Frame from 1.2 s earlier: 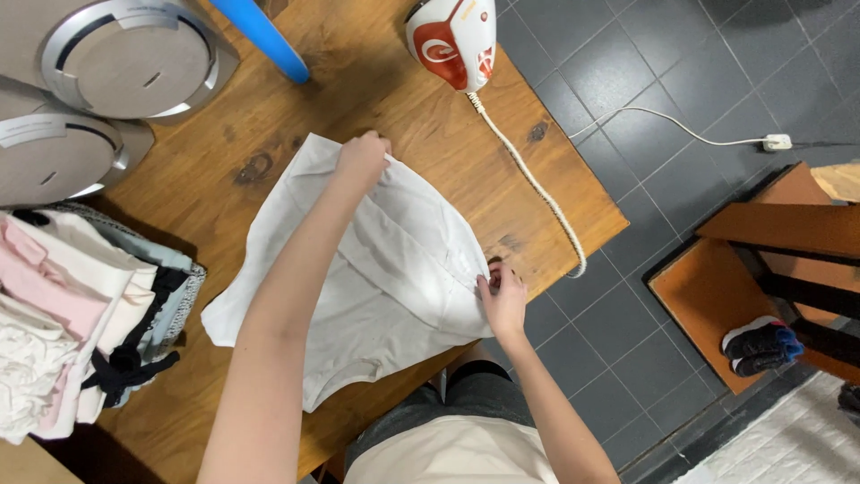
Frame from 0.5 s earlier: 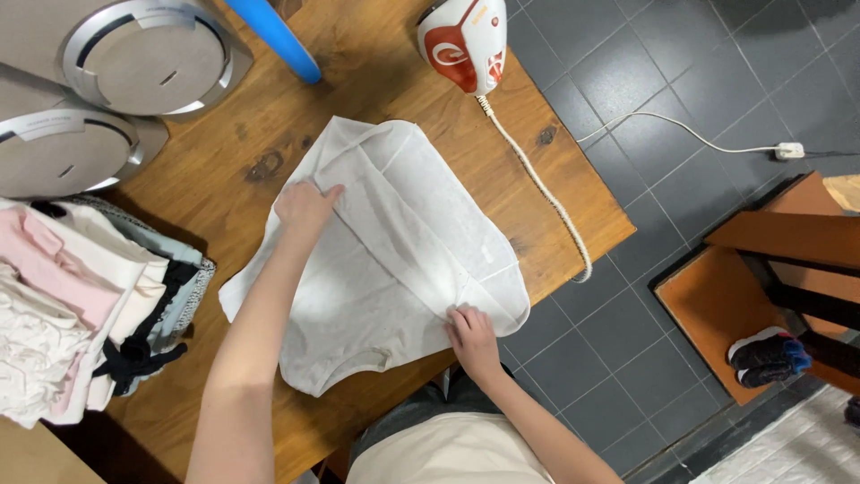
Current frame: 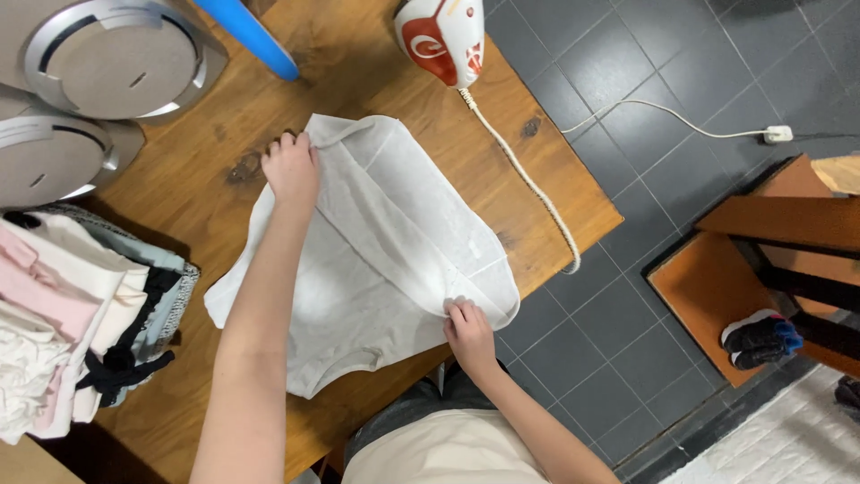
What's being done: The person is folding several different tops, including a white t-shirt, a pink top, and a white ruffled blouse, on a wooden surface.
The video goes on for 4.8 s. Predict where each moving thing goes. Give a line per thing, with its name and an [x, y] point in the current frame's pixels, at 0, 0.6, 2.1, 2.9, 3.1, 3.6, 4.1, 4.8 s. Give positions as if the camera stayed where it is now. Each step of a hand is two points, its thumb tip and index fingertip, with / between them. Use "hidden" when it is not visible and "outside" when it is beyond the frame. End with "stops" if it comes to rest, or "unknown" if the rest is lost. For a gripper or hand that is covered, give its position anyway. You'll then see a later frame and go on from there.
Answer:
white sleeveless top: [365, 255] [365, 244] [364, 243] [365, 236] [360, 234] [350, 258] [337, 249] [334, 248]
left hand: [313, 152]/[305, 145] [361, 76]/[350, 66] [399, 123]/[398, 121] [368, 134]/[353, 103] [354, 255]/[323, 228] [376, 369]/[354, 341] [359, 346]/[358, 342] [287, 361]/[281, 354]
right hand: [450, 317]/[449, 314] [519, 283]/[520, 277] [503, 294]/[506, 293] [487, 277]/[496, 258] [456, 326]/[454, 278] [508, 302]/[480, 301] [461, 224]/[455, 213] [465, 205]/[460, 188]

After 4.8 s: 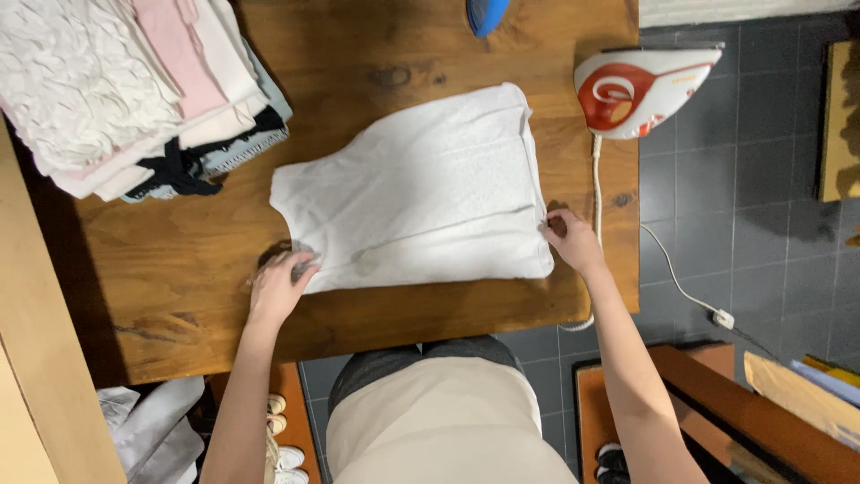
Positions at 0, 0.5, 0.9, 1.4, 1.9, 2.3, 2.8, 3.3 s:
white sleeveless top: [419, 199] [419, 201] [419, 221] [417, 231] [420, 226] [415, 227] [381, 233] [360, 229]
left hand: [317, 268]/[312, 259] [374, 149]/[370, 125] [372, 202]/[378, 187] [300, 211]/[300, 201] [408, 212]/[409, 200] [540, 208]/[537, 208] [446, 180]/[441, 186] [319, 213]/[313, 209]
right hand: [543, 233]/[545, 217] [491, 114]/[485, 87] [513, 164]/[512, 156] [523, 210]/[526, 203] [509, 241]/[545, 242] [513, 259]/[531, 262] [426, 282]/[446, 256] [365, 281]/[371, 263]

